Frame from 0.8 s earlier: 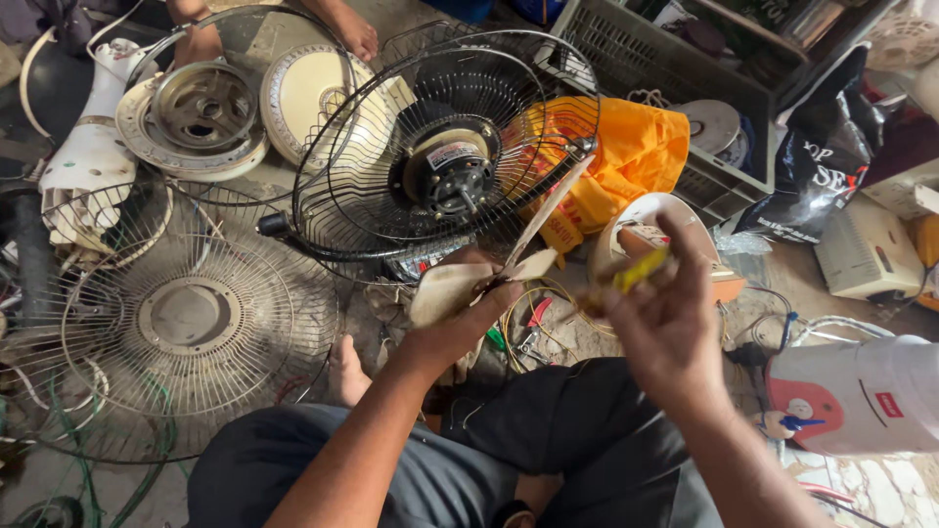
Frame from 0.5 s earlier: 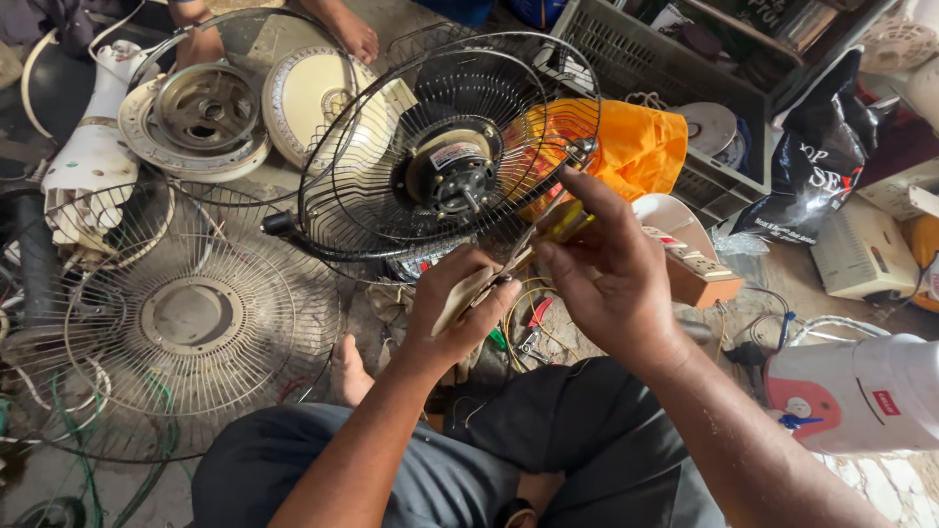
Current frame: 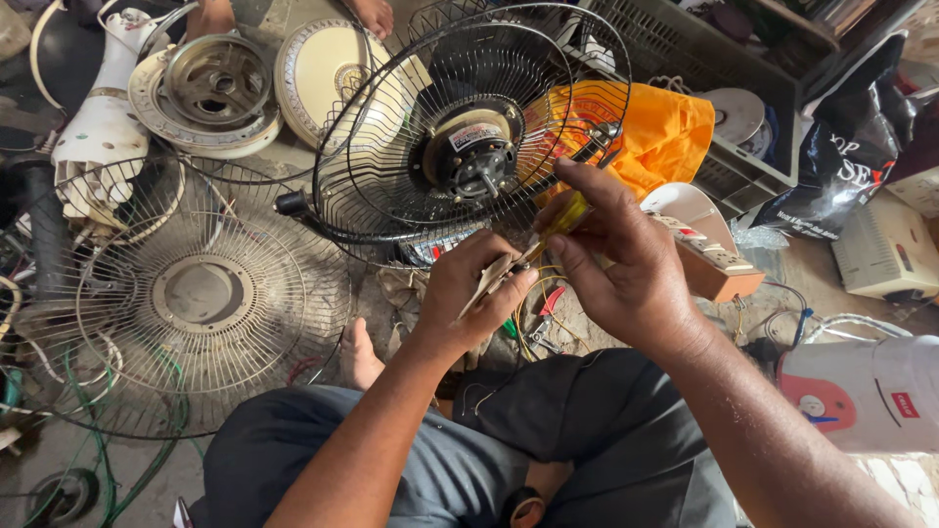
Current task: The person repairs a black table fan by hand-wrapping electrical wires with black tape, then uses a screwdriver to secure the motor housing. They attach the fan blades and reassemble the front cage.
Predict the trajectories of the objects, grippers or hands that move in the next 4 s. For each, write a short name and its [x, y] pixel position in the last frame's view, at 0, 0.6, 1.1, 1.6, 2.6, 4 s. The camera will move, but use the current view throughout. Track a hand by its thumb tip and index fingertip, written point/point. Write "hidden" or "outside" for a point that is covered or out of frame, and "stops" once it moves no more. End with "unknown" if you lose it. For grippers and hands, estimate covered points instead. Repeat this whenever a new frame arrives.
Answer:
white metal fan blade assembly: [514, 267] [513, 268] [515, 270] [513, 269] [517, 267] [536, 268]
yellow-handled screwdriver: [556, 226] [550, 225] [543, 225] [555, 228] [563, 239] [675, 209]
left hand: [534, 274]/[516, 262] [532, 279]/[518, 267] [530, 278]/[515, 267] [529, 277]/[513, 266] [527, 277]/[517, 266] [525, 280]/[536, 271]
right hand: [557, 243]/[564, 169] [537, 244]/[537, 172] [530, 240]/[526, 177] [541, 243]/[542, 176] [545, 239]/[563, 203] [711, 171]/[715, 187]

